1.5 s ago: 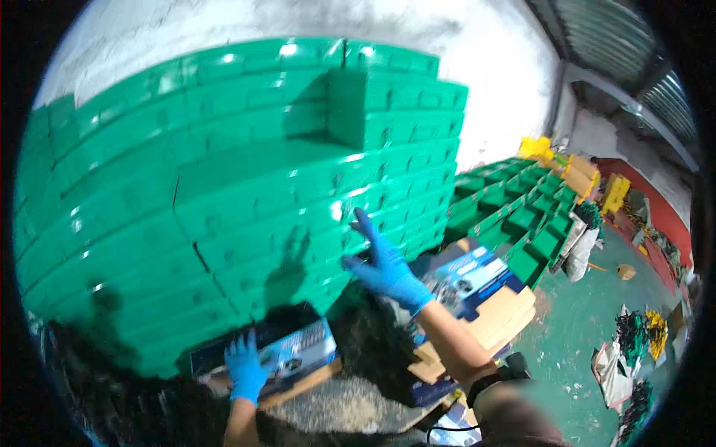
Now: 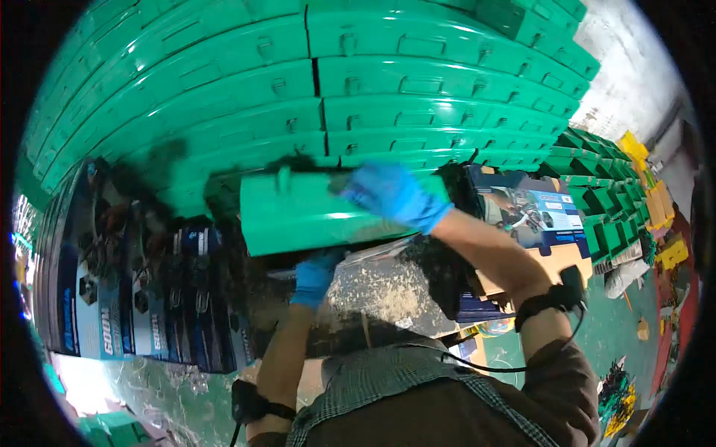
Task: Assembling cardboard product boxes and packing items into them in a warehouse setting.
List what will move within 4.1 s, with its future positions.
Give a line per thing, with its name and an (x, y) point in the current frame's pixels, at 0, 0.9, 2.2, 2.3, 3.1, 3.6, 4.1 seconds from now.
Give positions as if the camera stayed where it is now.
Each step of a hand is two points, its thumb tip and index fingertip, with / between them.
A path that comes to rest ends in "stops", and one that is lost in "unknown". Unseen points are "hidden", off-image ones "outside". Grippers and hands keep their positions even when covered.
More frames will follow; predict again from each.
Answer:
blue printed cardboard product box: (341, 253) (340, 233) (337, 234) (338, 232) (324, 242) (167, 302) (180, 310)
green metal tool case: (330, 209) (343, 237) hidden hidden hidden hidden hidden
left hand: (340, 257)/(344, 247) (261, 239)/(262, 230) (327, 270)/(314, 217) (329, 270)/(315, 216) (333, 253)/(322, 232) (252, 334)/(240, 324) (198, 327)/(195, 314)
right hand: (348, 190)/(354, 185) (406, 216)/(407, 202) (345, 263)/(344, 258) (344, 262)/(343, 257) (343, 253)/(323, 210) (190, 269)/(134, 281) (411, 224)/(425, 188)

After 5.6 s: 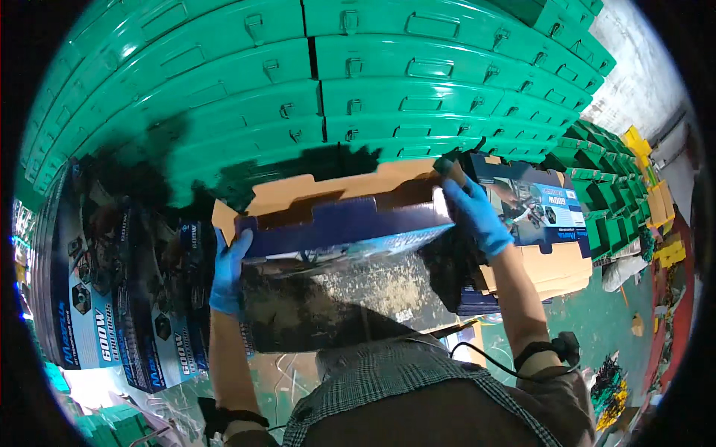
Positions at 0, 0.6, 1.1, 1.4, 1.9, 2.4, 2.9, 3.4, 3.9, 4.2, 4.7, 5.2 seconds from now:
blue printed cardboard product box: (341, 221) (349, 192) (346, 187) (361, 173) (334, 204) (326, 227) (373, 224) (342, 221) (379, 214) (367, 212) (355, 225) (365, 223)
green metal tool case: (559, 16) (559, 16) (559, 16) (559, 16) (559, 16) (573, 35) (395, 111) (348, 233) (358, 229) (358, 229) hidden hidden
left hand: (249, 235)/(238, 212) (277, 188)/(257, 169) (297, 200)/(276, 163) (294, 245)/(264, 196) (331, 244)/(334, 225) (323, 264)/(322, 251) (367, 254)/(380, 237) (336, 263)/(344, 247) (255, 198)/(223, 189) (246, 196)/(229, 188) (277, 238)/(287, 209) (281, 242)/(291, 213)
right hand: (445, 185)/(442, 168) (409, 166)/(409, 144) (392, 181)/(414, 154) (483, 109)/(460, 100) (534, 20)/(550, 17) (583, 59)/(587, 51) (483, 65)/(478, 63) (324, 236)/(328, 228) (406, 234)/(435, 203) (389, 236)/(398, 215) (393, 234)/(394, 211) (382, 227)/(382, 214)

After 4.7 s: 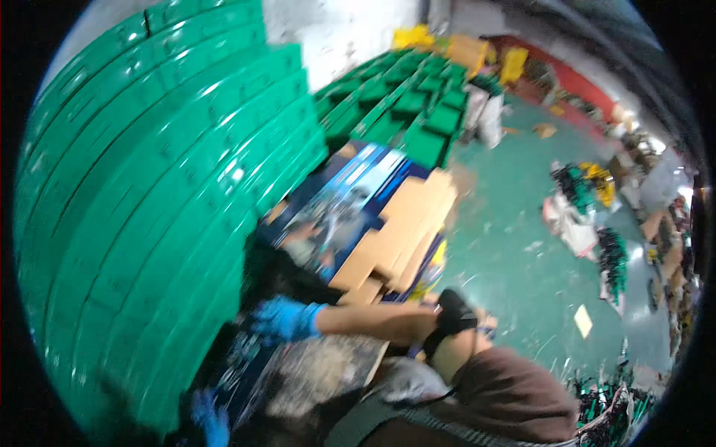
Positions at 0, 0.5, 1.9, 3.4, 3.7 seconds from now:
left hand: (223, 414)/(205, 392) (224, 417)/(207, 395) (259, 389)/(214, 371) (303, 426)/(294, 418) (312, 360)/(310, 350)
right hand: (269, 345)/(253, 329) (260, 347)/(251, 339) (268, 376)/(246, 366) (374, 374)/(365, 370) (392, 363)/(394, 355)

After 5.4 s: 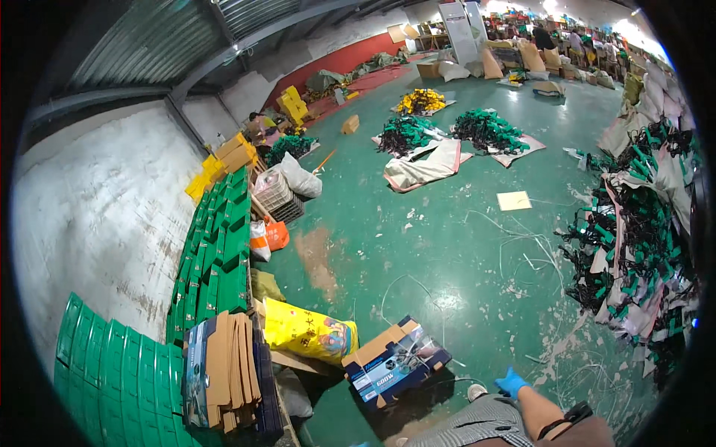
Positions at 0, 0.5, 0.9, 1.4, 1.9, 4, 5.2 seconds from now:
blue printed cardboard product box: (210, 371) (210, 371) (210, 371) (210, 371) (210, 371) hidden outside
left hand: (376, 433)/(370, 432) (443, 398)/(440, 389) (430, 410)/(427, 406) (436, 410)/(433, 408) (433, 413)/(430, 411) outside unknown
right hand: (509, 385)/(522, 370) (521, 383)/(525, 383) (517, 374)/(522, 376) (515, 376)/(521, 376) (514, 378)/(521, 377) (200, 433)/(193, 438) outside

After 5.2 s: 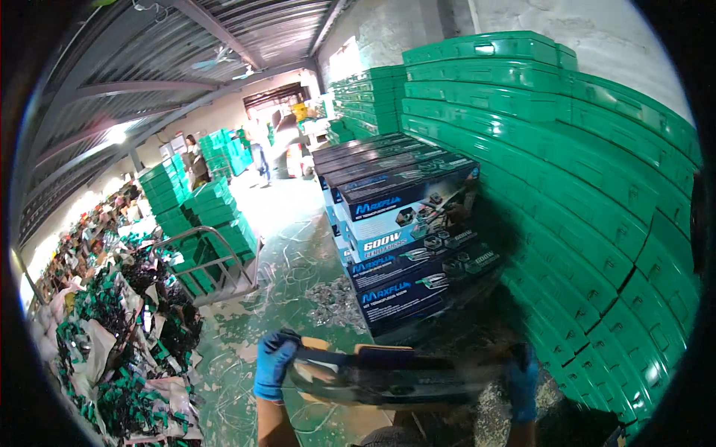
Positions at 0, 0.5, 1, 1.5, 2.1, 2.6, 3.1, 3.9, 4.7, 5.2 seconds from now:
blue printed cardboard product box: (397, 377) (398, 366) (508, 406) (535, 378) (531, 383) (529, 393) (541, 358) (544, 365) (536, 410) (547, 427)
left hand: (296, 344)/(296, 341) (299, 343)/(301, 334) (437, 386)/(445, 338) (505, 334)/(510, 303) (514, 336)/(516, 315) (496, 361)/(505, 341) (510, 340)/(524, 313) (498, 358)/(515, 317) (512, 396)/(538, 376) (521, 419)/(535, 409)
right hand: (507, 358)/(517, 344) (505, 346)/(521, 331) (592, 407)/(600, 387) (592, 405)/(603, 392) (584, 393)/(598, 377) (555, 408)/(584, 390) (570, 378)/(595, 360) (622, 370)/(626, 360) unknown

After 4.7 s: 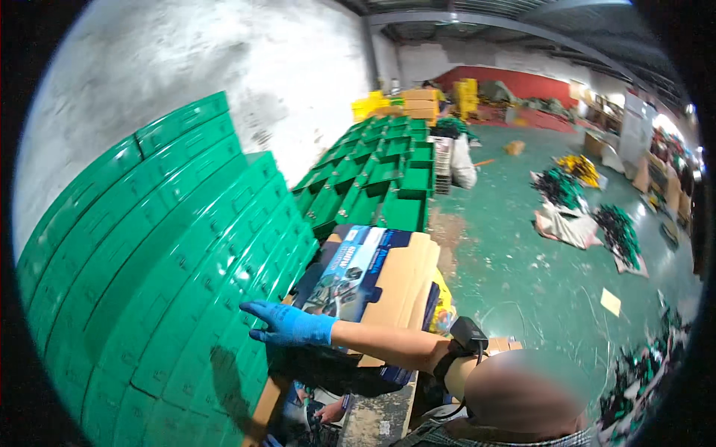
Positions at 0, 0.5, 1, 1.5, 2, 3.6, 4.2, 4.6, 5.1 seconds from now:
blue printed cardboard product box: (296, 413) (304, 400) (290, 412) (299, 445) (295, 413) (300, 443) outside outside outside
green metal tool case: (229, 196) (229, 196) (229, 196) (229, 196) (240, 193) (287, 360) outside outside outside
left hand: (299, 446)/(268, 435) (312, 440)/(296, 432) outside/(305, 446) outside (323, 438)/(319, 434) (330, 427)/(321, 420) outside/(310, 443) outside outside
right hand: (255, 333)/(245, 301) (296, 307)/(287, 274) (275, 282)/(271, 252) (248, 236)/(244, 208) (246, 209)/(236, 210) (289, 252)/(281, 246) outside outside (273, 418)/(262, 415)

